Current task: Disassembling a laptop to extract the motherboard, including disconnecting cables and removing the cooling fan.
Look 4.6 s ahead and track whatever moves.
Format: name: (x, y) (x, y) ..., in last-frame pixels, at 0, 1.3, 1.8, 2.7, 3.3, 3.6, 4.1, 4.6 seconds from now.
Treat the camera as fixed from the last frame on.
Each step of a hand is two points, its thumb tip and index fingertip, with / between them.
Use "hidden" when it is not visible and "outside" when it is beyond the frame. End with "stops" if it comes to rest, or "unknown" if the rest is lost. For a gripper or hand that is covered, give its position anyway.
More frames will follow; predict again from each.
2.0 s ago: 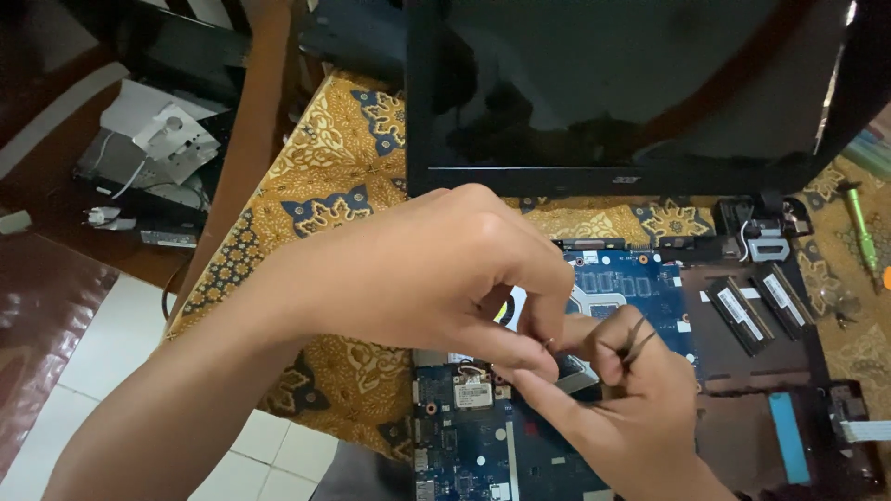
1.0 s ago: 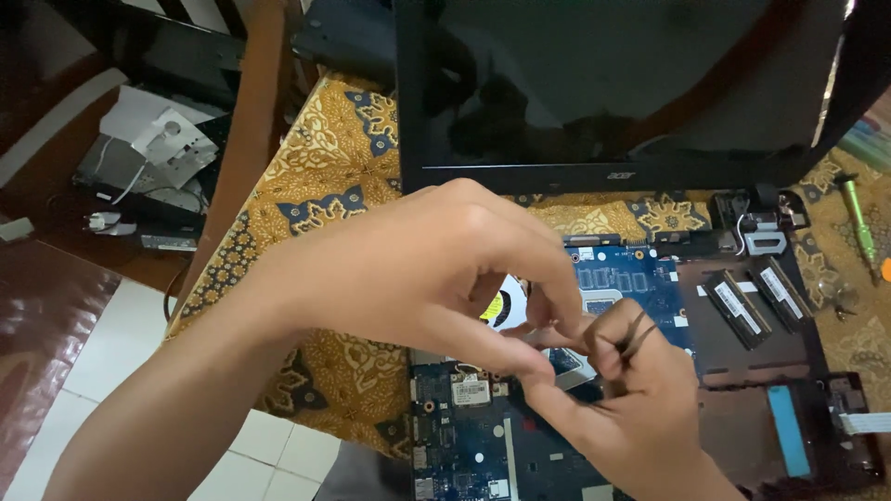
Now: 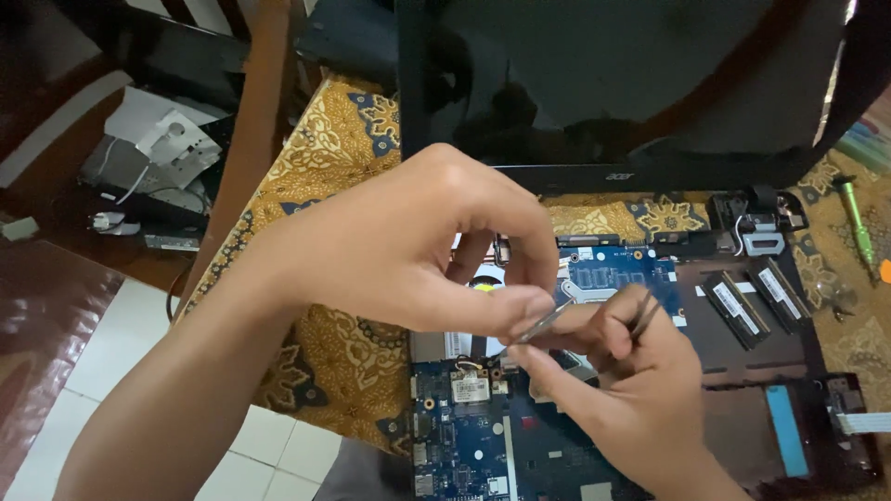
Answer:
metal tweezers: (639, 321) (591, 204) (573, 207) (574, 202) (581, 199) (578, 200) (577, 199) (569, 205)
thin metal pry tool: (537, 327) (529, 196) (511, 206) (481, 222) hidden hidden hidden hidden
left hand: (544, 305)/(533, 313) (495, 206)/(509, 198) (524, 210)/(509, 214) (507, 193)/(504, 194) (523, 227)/(522, 214) (519, 222)/(518, 215) (523, 212)/(499, 206) (531, 214)/(491, 193)
right hand: (527, 357)/(601, 362) (500, 240)/(550, 238) (471, 244)/(533, 238) (468, 254)/(525, 232) (480, 244)/(524, 220) (481, 249)/(531, 243) stops

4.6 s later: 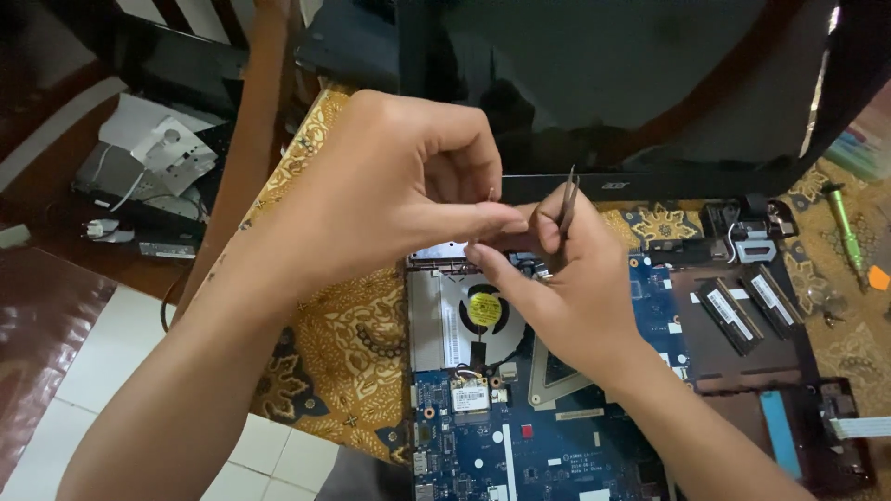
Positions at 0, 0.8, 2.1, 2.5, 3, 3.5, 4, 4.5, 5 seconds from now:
metal tweezers: (565, 216) (585, 202) (771, 324) (732, 328) (750, 335) (749, 330) (746, 334) (749, 329) (750, 326)
thin metal pry tool: hidden (499, 218) (679, 336) (647, 360) (665, 367) (668, 364) (666, 367) (670, 369) (673, 372)
left hand: (529, 226)/(490, 206) (525, 189)/(497, 200) (457, 257)/(438, 282) (473, 265)/(449, 283) (461, 273)/(452, 278) (462, 273)/(464, 274) (462, 269)/(444, 273) (450, 261)/(438, 275) (449, 265)/(442, 275)
right hand: (476, 254)/(525, 247) (486, 248)/(536, 240) (662, 375)/(742, 371) (644, 389)/(715, 379) (672, 385)/(736, 375) (671, 386)/(734, 375) (669, 389)/(737, 375) (671, 390)/(741, 374) (674, 393)/(732, 374)

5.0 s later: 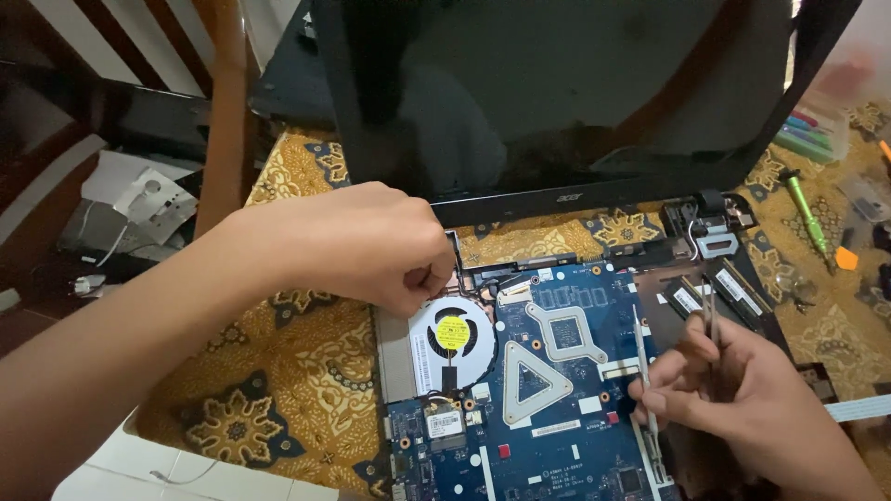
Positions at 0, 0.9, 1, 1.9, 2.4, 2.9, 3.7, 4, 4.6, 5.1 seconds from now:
metal tweezers: (711, 319) hidden hidden outside hidden hidden (605, 339) (611, 338) hidden hidden
thin metal pry tool: (645, 372) outside outside outside outside (807, 353) (527, 357) (527, 359) (760, 340) (834, 380)
left hand: (405, 291)/(399, 301) (646, 315)/(632, 318) (759, 312)/(746, 317) (804, 291)/(794, 289) (788, 254)/(784, 260) (446, 374)/(445, 371) (441, 407)/(442, 390) (442, 416)/(441, 394) (446, 406)/(451, 398) (463, 413)/(457, 399)
right hand: (648, 393)/(700, 368) outside outside outside outside (731, 355)/(703, 346) (504, 381)/(568, 369) (509, 379)/(570, 370) (712, 341)/(734, 355) (799, 371)/(830, 398)

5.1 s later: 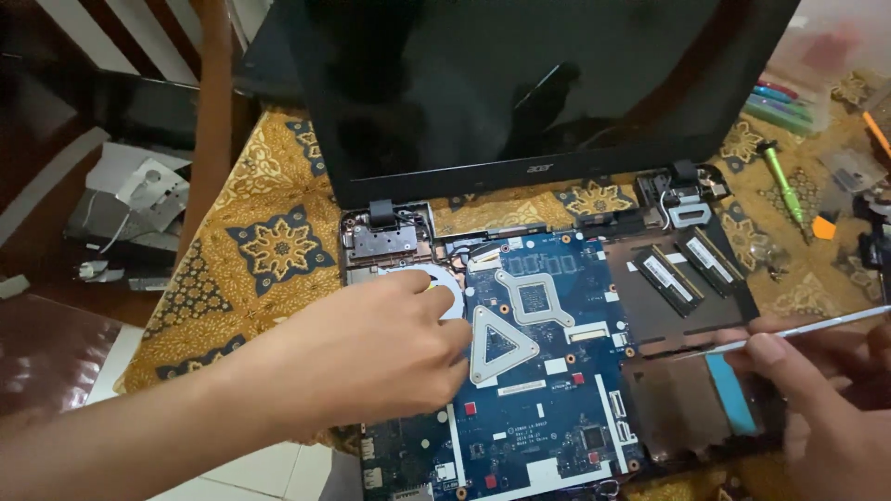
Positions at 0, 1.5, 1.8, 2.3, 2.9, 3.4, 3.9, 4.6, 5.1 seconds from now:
thin metal pry tool: (794, 331) (793, 317) (787, 312) (787, 317) outside outside outside outside outside
left hand: (434, 368)/(428, 355) (425, 338)/(426, 341) (436, 342)/(426, 339) (432, 359)/(425, 356) (740, 258)/(751, 255) (768, 256)/(776, 251) (778, 269)/(782, 271) (790, 257)/(792, 262) (749, 210)/(758, 211)
right hand: (762, 324)/(790, 349) (787, 311)/(787, 304) (783, 307)/(785, 301) (799, 307)/(799, 300) outside outside outside outside outside

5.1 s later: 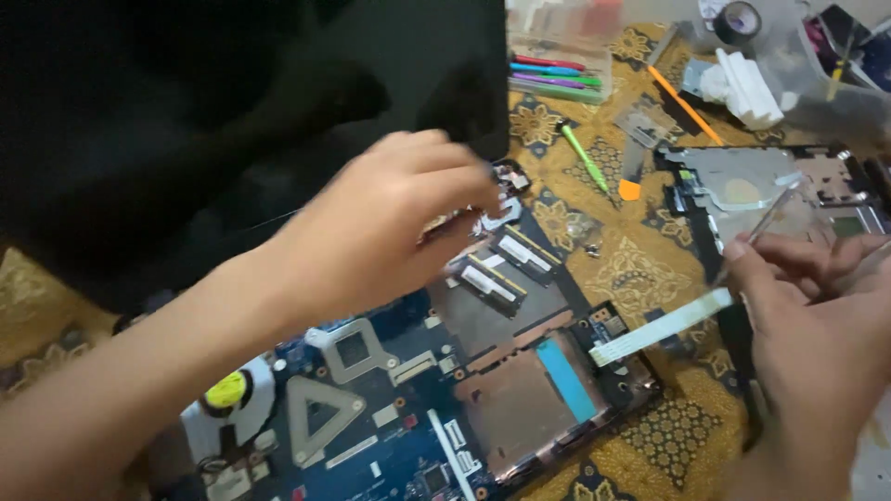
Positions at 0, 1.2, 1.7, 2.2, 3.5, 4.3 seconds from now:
cooling fan with yellow sticker: (227, 398) (227, 398) (227, 398) (224, 391) (246, 391) (247, 391)
left hand: (483, 220)/(494, 218) (149, 377)/(159, 360) (103, 452)/(131, 417) (142, 482)/(132, 376) (126, 461)/(128, 381) (137, 386)/(146, 359)

